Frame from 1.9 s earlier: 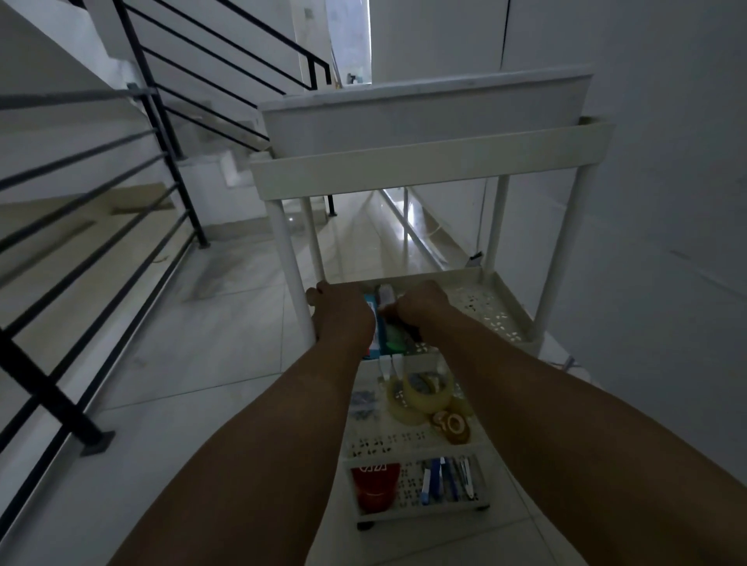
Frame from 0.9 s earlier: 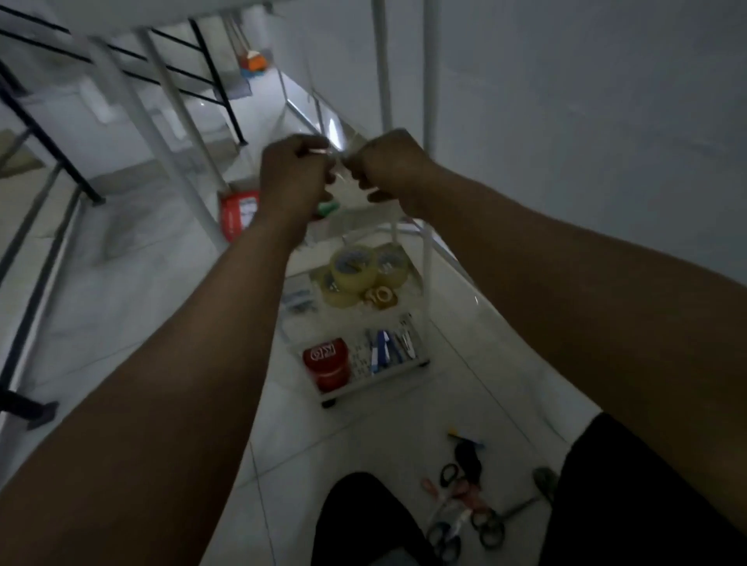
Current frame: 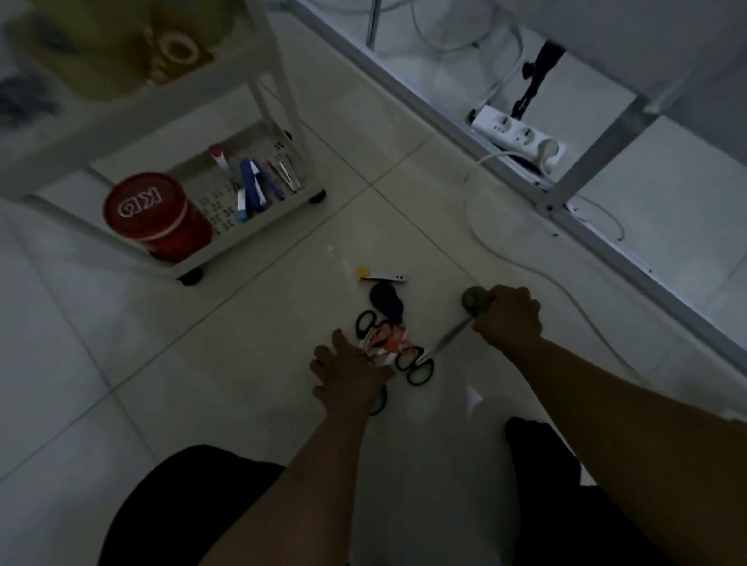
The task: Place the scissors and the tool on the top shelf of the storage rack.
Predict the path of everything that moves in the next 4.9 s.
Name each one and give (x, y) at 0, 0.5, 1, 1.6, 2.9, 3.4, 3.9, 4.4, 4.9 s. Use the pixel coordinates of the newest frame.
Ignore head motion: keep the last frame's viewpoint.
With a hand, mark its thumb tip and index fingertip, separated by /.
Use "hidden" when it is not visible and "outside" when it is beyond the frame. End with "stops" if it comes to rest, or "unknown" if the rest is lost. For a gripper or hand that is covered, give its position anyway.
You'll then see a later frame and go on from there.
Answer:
bunch of black and orange scissors: (394, 347) (390, 344) (379, 346) (371, 336) (288, 289) (264, 242) (252, 237) (274, 300) (298, 312)
small metal stapler with yellow tip: (382, 275) (382, 275) (363, 256) (353, 274) (332, 246) (292, 218) (283, 215) (319, 273) (340, 297)
black correction tape dispenser: (386, 301) (386, 301) (370, 280) (361, 288) (335, 264) (289, 265) stops
green correction tape dispenser: (475, 300) (445, 286) hidden hidden hidden hidden hidden hidden (355, 300)
left hand: (398, 361)/(335, 333) (397, 348)/(357, 322) (377, 339)/(352, 311) (396, 384)/(368, 356) (308, 311)/(311, 279) (292, 267)/(298, 245) (273, 265)/(279, 241) (294, 297)/(287, 304) (303, 328)/(283, 312)
right hand: (481, 321)/(493, 303) (442, 304)/(456, 274) (348, 309)/(378, 248) (372, 310)/(367, 259) (344, 258)/(335, 263) (308, 218)/(299, 231) (287, 205)/(281, 221) (324, 260)/(330, 257) (339, 283)/(332, 272)

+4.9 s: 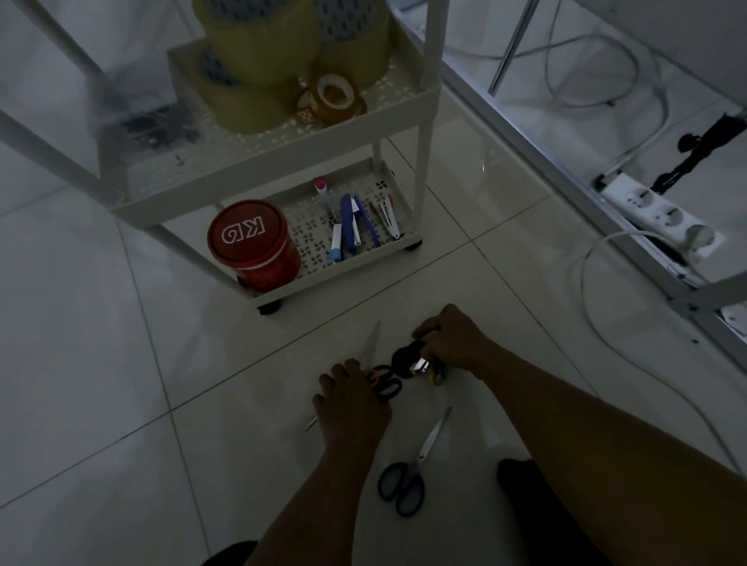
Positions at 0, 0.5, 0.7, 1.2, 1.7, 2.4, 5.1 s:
bunch of black and orange scissors: (378, 379) (379, 379) (384, 380) (382, 372) (372, 378) (344, 350) outside
large blue-handled scissors: (411, 471) (411, 471) (411, 471) (411, 471) (410, 478) (407, 365) outside
green correction tape dispenser: (438, 372) (443, 381) (443, 382) (458, 376) (474, 369) stops
left hand: (375, 393)/(355, 367) (378, 403)/(356, 359) (378, 403)/(368, 372) (377, 392)/(375, 380) (377, 387)/(371, 375) (347, 362)/(342, 351) unknown
right hand: (424, 351)/(417, 335) (429, 359)/(422, 332) (417, 353)/(414, 333) (426, 382)/(412, 333) (436, 454)/(419, 438) (422, 391)/(411, 373) unknown

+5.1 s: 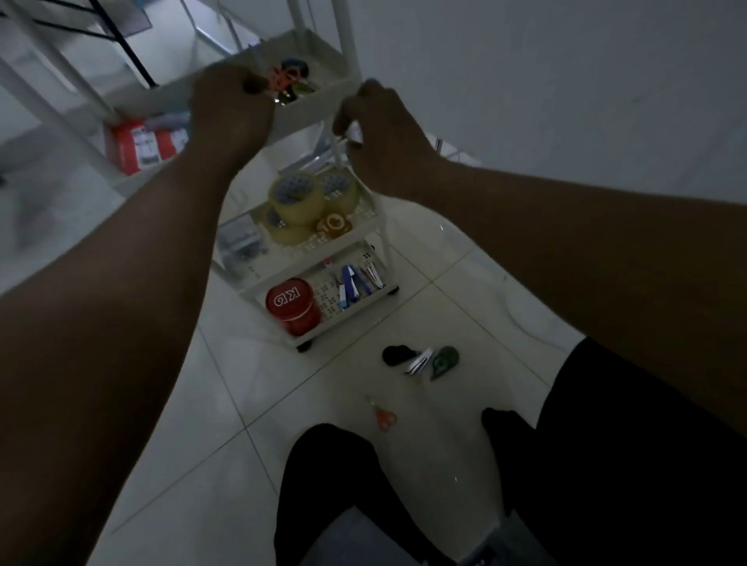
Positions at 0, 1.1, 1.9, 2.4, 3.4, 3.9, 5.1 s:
small orange scissors: (383, 414) (374, 392) (363, 307) (342, 238) (274, 64) (289, 44) hidden
left hand: (264, 82)/(262, 78) (380, 409)/(374, 406) (359, 314)/(367, 301) (315, 234)/(315, 223) (273, 77)/(267, 52) (294, 46)/(291, 51) (417, 372)/(406, 351)
right hand: (362, 139)/(343, 130) (394, 394)/(397, 382) (367, 298)/(363, 302) (341, 223)/(337, 228) (275, 51)/(275, 57) (294, 44)/(293, 53) (430, 361)/(418, 343)

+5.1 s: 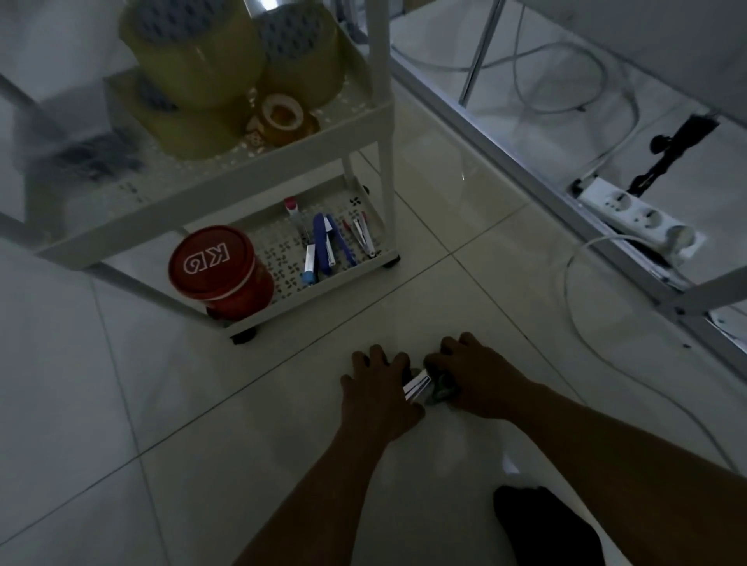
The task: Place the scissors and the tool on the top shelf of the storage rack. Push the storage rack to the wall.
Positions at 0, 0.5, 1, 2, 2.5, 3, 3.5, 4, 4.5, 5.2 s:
white wheeled storage rack: (222, 163) (222, 163) (222, 163) (222, 163) (222, 163) (222, 163) (222, 163) outside outside hidden
small metal stapler with yellow tip: (417, 384) (388, 340) (334, 230) (338, 199) (338, 199) (338, 199) (338, 199) (338, 199) hidden hidden
black correction tape dispenser: (403, 371) (350, 322) (324, 269) (307, 239) (304, 243) (304, 243) (304, 243) (304, 243) (304, 243) hidden
green correction tape dispenser: (441, 383) (412, 332) (356, 273) (315, 206) (315, 206) (315, 206) (315, 206) (315, 206) hidden hidden
left hand: (418, 405)/(403, 364) (384, 315)/(375, 314) (315, 243)/(331, 252) (303, 253)/(304, 243) unknown
right hand: (440, 389)/(424, 354) (399, 343)/(391, 315) (342, 248)/(354, 272) (359, 245)/(354, 249) (397, 261)/(394, 254) (406, 179)/(400, 173) unknown

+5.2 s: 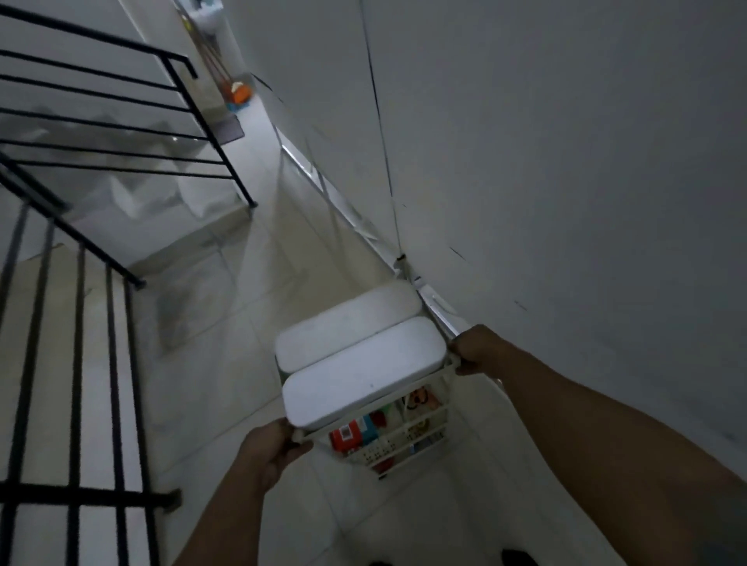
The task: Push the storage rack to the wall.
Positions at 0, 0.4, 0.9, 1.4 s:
white wheeled storage rack: (373, 391) (395, 384) (447, 412) (441, 427)
left hand: (302, 430)/(304, 423) (313, 392)/(318, 387) (386, 351)/(389, 349) (388, 313)/(389, 322)
right hand: (447, 352)/(450, 352) (476, 390)/(475, 393) (526, 490)/(520, 489) (558, 498)/(558, 509)

